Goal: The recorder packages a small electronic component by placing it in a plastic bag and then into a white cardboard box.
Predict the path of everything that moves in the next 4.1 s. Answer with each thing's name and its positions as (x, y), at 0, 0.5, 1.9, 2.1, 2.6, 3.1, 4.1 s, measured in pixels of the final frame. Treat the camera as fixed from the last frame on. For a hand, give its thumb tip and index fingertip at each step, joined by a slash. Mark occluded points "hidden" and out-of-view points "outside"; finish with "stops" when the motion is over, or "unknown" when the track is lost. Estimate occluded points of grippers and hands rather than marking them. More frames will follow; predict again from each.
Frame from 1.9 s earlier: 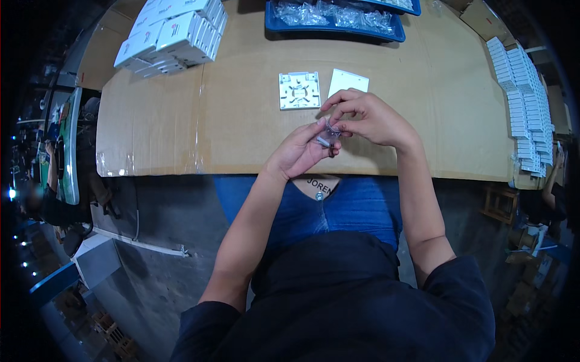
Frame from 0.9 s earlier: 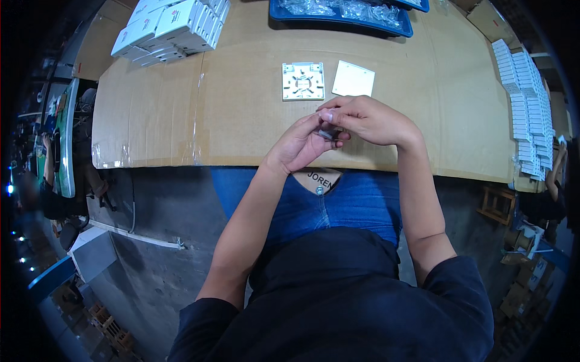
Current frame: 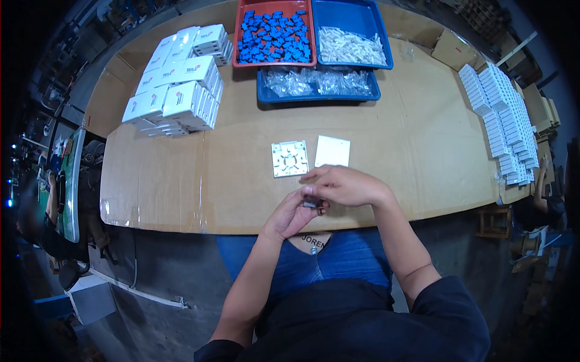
small clear plastic bag with hardware: (312, 202) (312, 195) (315, 194) (315, 195) (313, 195) (313, 196) (297, 186)
left hand: (305, 188)/(322, 186) (300, 183)/(324, 184) (305, 180)/(327, 183) (306, 181)/(327, 185) (306, 182)/(324, 184) (304, 183)/(326, 184) (282, 175)/(304, 167)
right hand: (309, 192)/(306, 188) (340, 60)/(338, 54) (331, 179)/(329, 174) (327, 180)/(324, 175) (321, 182)/(313, 182) (330, 153)/(323, 152) (358, 52)/(361, 48)

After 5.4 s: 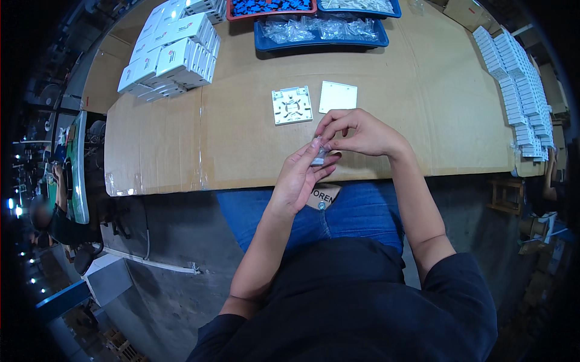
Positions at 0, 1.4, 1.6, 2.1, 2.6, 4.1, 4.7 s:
left hand: (311, 140)/(328, 142) (311, 143)/(313, 138) (311, 142)/(311, 138) (308, 141)/(310, 137) (307, 142)/(307, 138) (307, 143)/(305, 140) (314, 145)/(312, 138)
right hand: (330, 148)/(326, 144) (329, 141)/(328, 135) (328, 140)/(327, 136) (327, 138)/(326, 134) (329, 137)/(327, 132) (324, 140)/(322, 134) (325, 141)/(322, 135)

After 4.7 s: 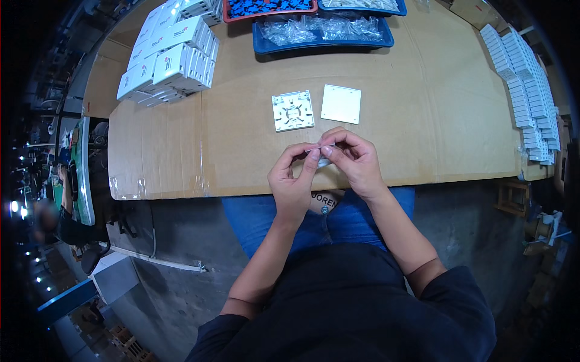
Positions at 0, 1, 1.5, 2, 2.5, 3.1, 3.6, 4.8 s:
small clear plastic bag with hardware: (322, 158) (318, 156) (317, 149) (327, 148) (327, 147) (321, 147) (314, 146) (309, 132)
left hand: (314, 153)/(313, 146) (303, 148)/(313, 147) (300, 144)/(315, 148) (310, 150)/(312, 143) (313, 152)/(311, 149) (311, 152)/(306, 137) (303, 151)/(303, 141) (295, 140)/(296, 131)
right hand: (325, 150)/(322, 144) (328, 147)/(324, 147) (331, 146)/(324, 144) (327, 155)/(322, 133) (322, 154)/(318, 138) (328, 152)/(323, 133) (325, 151)/(320, 137) (320, 134)/(316, 125)

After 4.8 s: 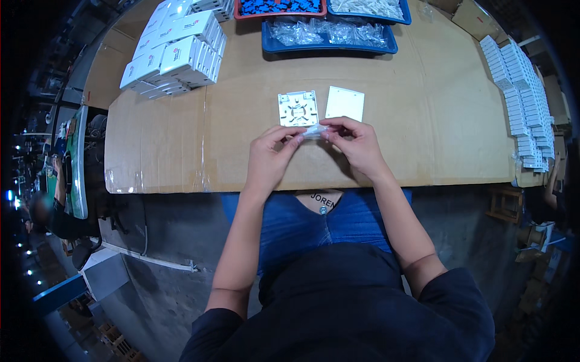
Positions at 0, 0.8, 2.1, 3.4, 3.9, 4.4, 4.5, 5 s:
small clear plastic bag with hardware: (314, 132) (301, 114) (309, 123) (298, 111) stops
white square box base: (298, 109) (299, 111) (308, 119) (294, 108) (293, 106) (291, 106) (291, 106) (296, 111)
small blue connector: hidden hidden hidden hidden hidden outside outside (337, 3)
left hand: (300, 138)/(301, 130) (290, 117)/(289, 111) (304, 138)/(301, 124) (289, 135)/(278, 94) (289, 133)/(278, 97) (288, 132)/(278, 98) stops
right hand: (325, 134)/(320, 125) (315, 115)/(316, 109) (319, 128)/(321, 124) outside outside outside outside (346, 15)/(348, 4)

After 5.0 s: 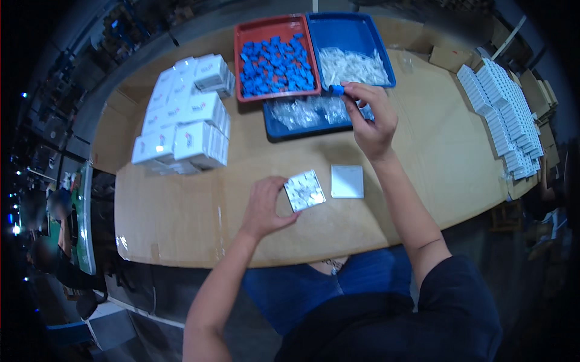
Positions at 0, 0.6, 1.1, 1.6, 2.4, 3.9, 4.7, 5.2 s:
white square box base: (304, 191) (304, 190) (305, 188) (302, 189) (300, 187) (300, 187) (303, 186) (292, 186)
small blue connector: (336, 90) (352, 160) (330, 158) (294, 180) (291, 179) (291, 180) (287, 174) (285, 170)
left hand: (297, 212)/(286, 182) (296, 212)/(284, 179) (298, 210)/(285, 176) (298, 208)/(284, 174) (297, 207)/(282, 170) (297, 206)/(282, 171) (294, 209)/(285, 173) (296, 203)/(278, 170)
right hand: (344, 101)/(347, 91) (359, 165)/(347, 150) (329, 168)/(332, 155) (298, 186)/(294, 175) (297, 186)/(290, 176) (296, 185)/(291, 176) (291, 200)/(292, 177) (348, 186)/(344, 168)

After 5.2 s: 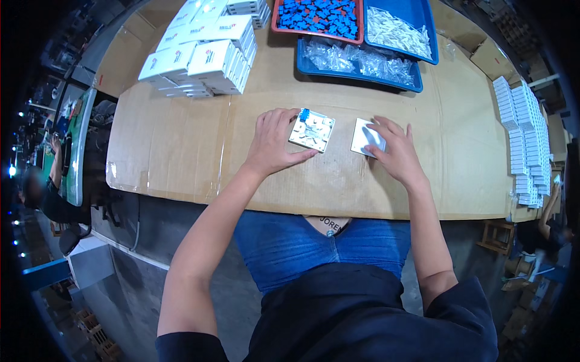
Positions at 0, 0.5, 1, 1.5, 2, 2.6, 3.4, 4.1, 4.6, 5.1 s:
small clear plastic bag with hardware: (314, 132) (314, 132) (309, 164) (304, 185) (317, 192) (339, 196) (343, 204) (346, 196) stops
white square box base: (312, 130) (317, 131) (313, 166) (310, 187) (322, 194) (342, 199) (346, 206) (349, 201) stops
white square box lid with logo: (368, 138) (368, 138) (379, 145) (376, 149) (433, 141) (355, 178) (352, 196) stops
small blue connector: (304, 115) (304, 115) (310, 145) (327, 192) (337, 201) (357, 206) (360, 212) stops
left hand: (311, 149)/(300, 110) (327, 152)/(306, 119) (316, 189)/(266, 145) (275, 170)/(314, 159) (296, 177)/(335, 172) (317, 181)/(354, 178) (321, 183)/(355, 180) (328, 180)/(360, 177) stops
right hand: (370, 146)/(370, 126) (368, 157)/(372, 139) (392, 137)/(388, 136) (369, 162)/(376, 140) (457, 142)/(423, 111) (362, 179)/(345, 166) (349, 200)/(337, 185) (354, 188)/(339, 181) (350, 184)/(339, 184) (345, 188)/(334, 184)

